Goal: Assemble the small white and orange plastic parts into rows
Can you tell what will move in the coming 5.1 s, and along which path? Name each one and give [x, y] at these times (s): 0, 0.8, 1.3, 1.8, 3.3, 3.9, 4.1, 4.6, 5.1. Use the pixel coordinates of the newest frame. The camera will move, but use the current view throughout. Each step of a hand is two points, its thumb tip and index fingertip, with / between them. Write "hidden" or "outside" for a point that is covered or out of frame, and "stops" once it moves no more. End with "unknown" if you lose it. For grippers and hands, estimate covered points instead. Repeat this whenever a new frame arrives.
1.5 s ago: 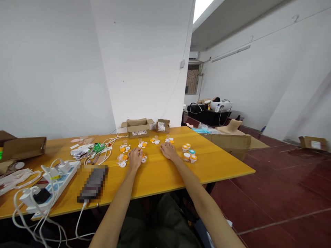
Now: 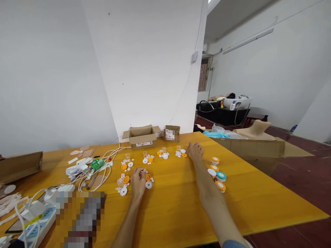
clear jar with orange and white lid: [220, 187] [220, 187] [220, 187] [220, 187] [220, 187] [220, 187] [220, 187] [205, 192] [210, 185]
left hand: [144, 169]/[146, 171] [147, 169]/[147, 170] [153, 169]/[152, 171] [157, 167]/[157, 171] [156, 167]/[156, 170] [157, 168]/[156, 171] [157, 168]/[157, 170] [156, 167]/[155, 168] [160, 168]/[158, 167]
right hand: [188, 146]/[187, 146] [186, 144]/[183, 141] [197, 144]/[197, 146] [207, 155]/[201, 159] [200, 174]/[197, 176] [197, 149]/[195, 153] [196, 150]/[194, 154] [196, 200]/[195, 193] [200, 188]/[201, 189]

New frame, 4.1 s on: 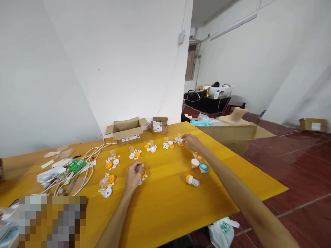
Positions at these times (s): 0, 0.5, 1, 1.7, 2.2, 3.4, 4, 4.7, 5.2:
bunch of white and orange plastic parts: [142, 178] [142, 178] [142, 178] [145, 173] [152, 168] [189, 155] [190, 154] hidden hidden
clear jar with orange and white lid: [192, 180] [190, 185] [194, 179] [203, 179] [192, 196] stops
left hand: [144, 164]/[144, 166] [143, 163]/[142, 164] [147, 164]/[145, 162] [153, 179]/[150, 167] [158, 171]/[157, 168] [194, 159]/[195, 155] [188, 146]/[190, 144] [173, 152]/[175, 156] [175, 154]/[177, 160]
right hand: [183, 142]/[181, 145] [182, 192]/[181, 185] [186, 180]/[186, 179] [195, 180]/[192, 180] [198, 150]/[192, 147] [186, 162]/[179, 163] [186, 152]/[185, 147] [180, 152]/[179, 154] [187, 144]/[186, 146]

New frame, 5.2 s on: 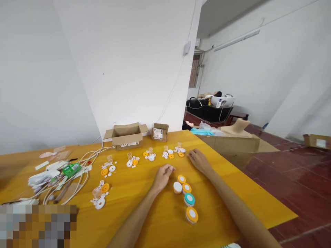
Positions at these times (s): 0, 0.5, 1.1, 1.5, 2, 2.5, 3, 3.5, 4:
clear jar with orange and white lid: [191, 216] [191, 216] [191, 216] [191, 216] [191, 216] [191, 216] [196, 208] [205, 202] [206, 205]
white and orange lid assembly: [178, 187] [178, 187] [178, 187] [178, 187] [178, 187] [178, 187] [177, 186] [164, 187] [134, 184]
small clear plastic cup: [177, 192] [177, 192] [177, 192] [177, 192] [177, 192] [177, 192] [177, 192] [164, 193] [135, 189]
left hand: [174, 166]/[176, 172] [173, 170]/[176, 175] [171, 177]/[174, 180] [170, 182]/[173, 185] [169, 188]/[173, 189] [171, 189]/[174, 186] [178, 197]/[178, 181] [165, 198]/[164, 192] [136, 191]/[139, 180]
right hand: [188, 154]/[187, 156] [187, 147]/[186, 149] [192, 141]/[189, 144] [193, 149]/[190, 149] [195, 156]/[191, 157] [195, 181]/[190, 176] [190, 206]/[187, 197] [179, 201]/[176, 190] [127, 192]/[133, 185]

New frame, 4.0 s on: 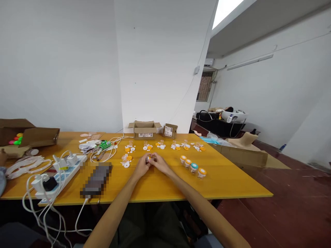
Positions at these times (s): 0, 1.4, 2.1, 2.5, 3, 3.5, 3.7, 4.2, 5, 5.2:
left hand: [151, 163]/[154, 156] [152, 155]/[150, 161] stops

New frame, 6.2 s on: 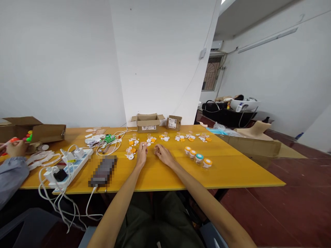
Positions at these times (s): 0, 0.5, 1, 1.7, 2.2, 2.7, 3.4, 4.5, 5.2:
white and orange lid assembly: [148, 145] [151, 149] [153, 149] [154, 149] [155, 149] [155, 149] [156, 150] stops
left hand: [146, 143]/[148, 146] [149, 147]/[149, 151] [152, 147]/[152, 150] [154, 148]/[154, 151] [155, 149]/[155, 149] [157, 152]/[155, 149] [158, 155]/[156, 152] [156, 155]/[157, 152] [151, 156]/[152, 151]
right hand: [154, 154]/[152, 150] [148, 150]/[144, 145] [152, 151]/[149, 146] [151, 152]/[151, 152] [152, 151]/[153, 150] [153, 152]/[154, 149] stops

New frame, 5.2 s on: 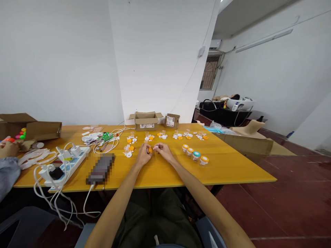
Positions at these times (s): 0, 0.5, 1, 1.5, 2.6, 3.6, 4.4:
left hand: [149, 154]/[150, 149] [149, 153]/[149, 150] [147, 152]/[146, 147] [145, 152]/[147, 147] [152, 148]/[154, 149] stops

